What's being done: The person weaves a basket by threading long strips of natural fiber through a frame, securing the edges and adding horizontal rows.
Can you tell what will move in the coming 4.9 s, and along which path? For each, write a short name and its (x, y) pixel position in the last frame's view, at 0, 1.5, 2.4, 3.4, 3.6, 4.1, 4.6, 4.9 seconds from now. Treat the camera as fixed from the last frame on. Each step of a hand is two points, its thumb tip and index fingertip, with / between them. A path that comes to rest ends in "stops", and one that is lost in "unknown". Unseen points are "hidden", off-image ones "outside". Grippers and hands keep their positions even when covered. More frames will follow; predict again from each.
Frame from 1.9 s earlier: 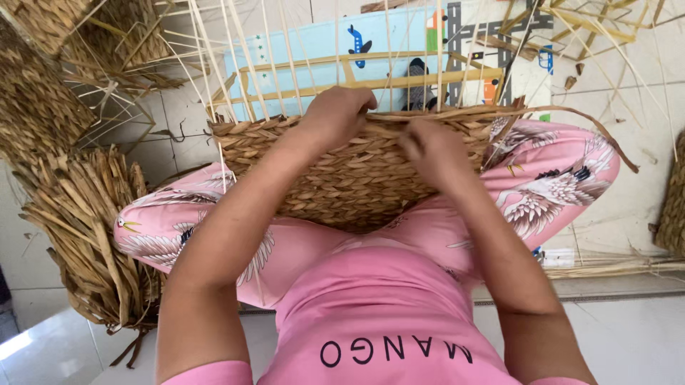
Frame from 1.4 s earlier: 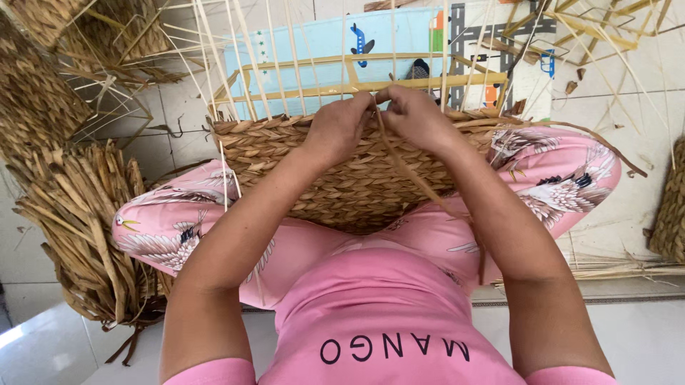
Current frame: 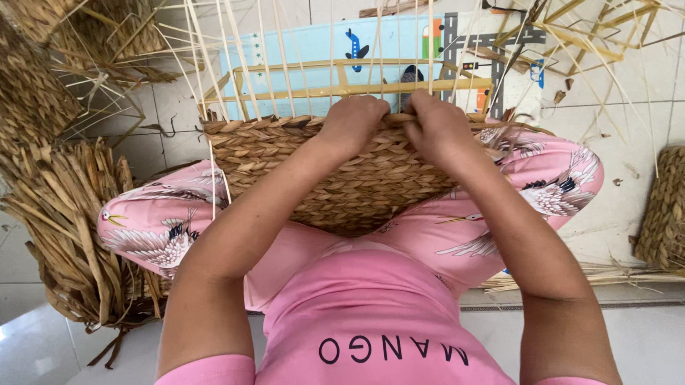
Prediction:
long brown fiber weaving strand: (412, 120) (419, 117) (427, 158) (411, 98) (419, 121) (435, 93) (451, 83) (454, 85)
left hand: (373, 126)/(376, 118) (390, 111)/(391, 102) (392, 116)/(393, 106) (389, 128)/(378, 119) (392, 130)/(377, 124) (378, 137)/(391, 115) (376, 136)/(396, 109) (376, 142)/(399, 120)
right hand: (407, 125)/(414, 109) (425, 124)/(427, 116) (410, 118)/(407, 97) (435, 89)/(431, 75) (429, 130)/(433, 127) (397, 122)/(397, 122) (404, 97)/(422, 81) (395, 111)/(408, 100)

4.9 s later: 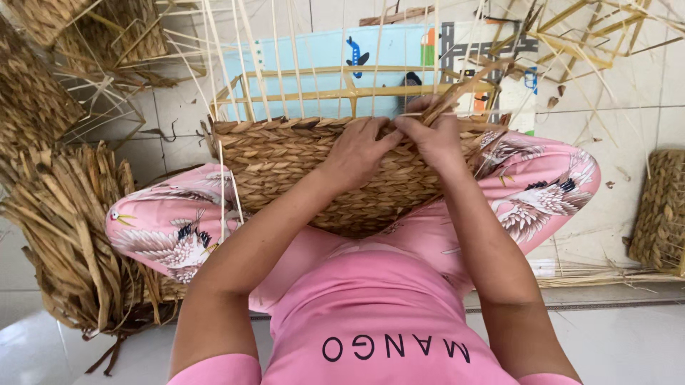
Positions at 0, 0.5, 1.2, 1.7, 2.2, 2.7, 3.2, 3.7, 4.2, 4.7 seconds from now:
partly woven basket on frame: (353, 166) (354, 159) (388, 135) (363, 147) (341, 154) (352, 160) stops
long brown fiber weaving strand: (455, 94) (471, 134) (432, 142) (432, 142) (432, 142) (432, 142) (432, 142) (432, 142) (432, 142) hidden
small bunch of dried fiber strips: hidden hidden hidden (177, 205) (146, 199) (122, 178) (290, 159) (306, 167) (323, 208) (391, 129)
left hand: (379, 149)/(402, 129) (378, 134)/(390, 118) (55, 177)/(45, 171) (193, 233)/(170, 235) (158, 229)/(161, 228) (138, 205)/(133, 200) (256, 206)/(253, 197) (272, 202)/(272, 195) (311, 155)/(309, 136) (290, 112)/(290, 105)
right hand: (397, 120)/(410, 109) (521, 137)/(554, 102) (590, 166)/(594, 171) (402, 172)/(406, 153) (355, 180)/(355, 165) (327, 168)/(322, 165) (283, 195)/(278, 177) (325, 161)/(318, 149) (329, 178)/(327, 176) (492, 142)/(500, 97)

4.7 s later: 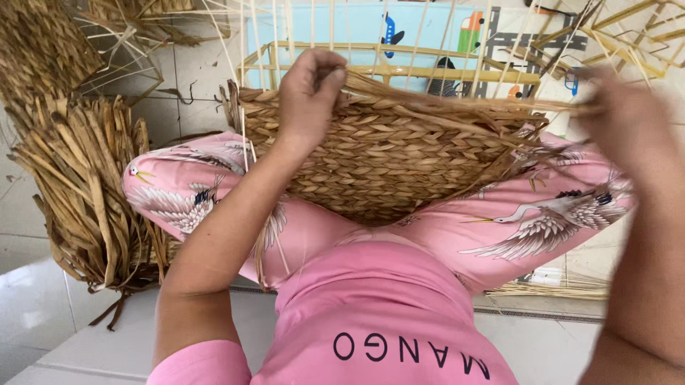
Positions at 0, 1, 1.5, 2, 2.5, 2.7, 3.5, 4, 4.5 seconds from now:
partly woven basket on frame: (385, 148) (370, 155) (375, 158) (371, 160) (372, 161) (370, 159) (368, 162) (365, 161) (360, 159)
small bunch of dried fiber strips: (449, 105) (486, 129) (465, 132) (476, 132) (488, 131) (491, 127) (442, 163) (502, 100) (478, 117)
left hand: (346, 75)/(346, 68) (404, 134)/(413, 119) (400, 112)/(396, 103) (388, 136)/(389, 130) (397, 106)/(399, 97) (397, 119)/(404, 109) (408, 112)/(404, 110) (404, 120)/(409, 115) (415, 115)/(422, 103)
right hand: (555, 129)/(571, 81) (487, 104)/(491, 97) (433, 124)/(434, 117) (400, 120)/(403, 105) (418, 141)/(428, 128) (425, 140)/(436, 129) (416, 127)/(418, 122) (483, 106)/(503, 78) (448, 141)/(456, 125)

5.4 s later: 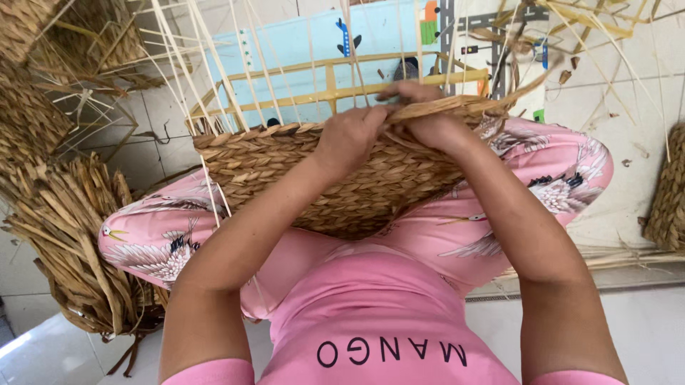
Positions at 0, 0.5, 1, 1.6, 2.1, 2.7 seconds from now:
partly woven basket on frame: (342, 169) (335, 166) (331, 168) (333, 167) (332, 167) (328, 165)
small bunch of dried fiber strips: (449, 107) (443, 102) (427, 114) (429, 96) (441, 82) (451, 87)
left hand: (384, 120)/(383, 110) (384, 114)/(383, 107) (383, 105)/(383, 97) (401, 118)/(398, 106) (398, 124)/(391, 111) (393, 109)/(400, 97)
right hand: (396, 108)/(388, 103) (467, 112)/(457, 100) (422, 119)/(425, 110) (446, 92)/(441, 72) (408, 109)/(403, 91) (478, 124)/(478, 86)

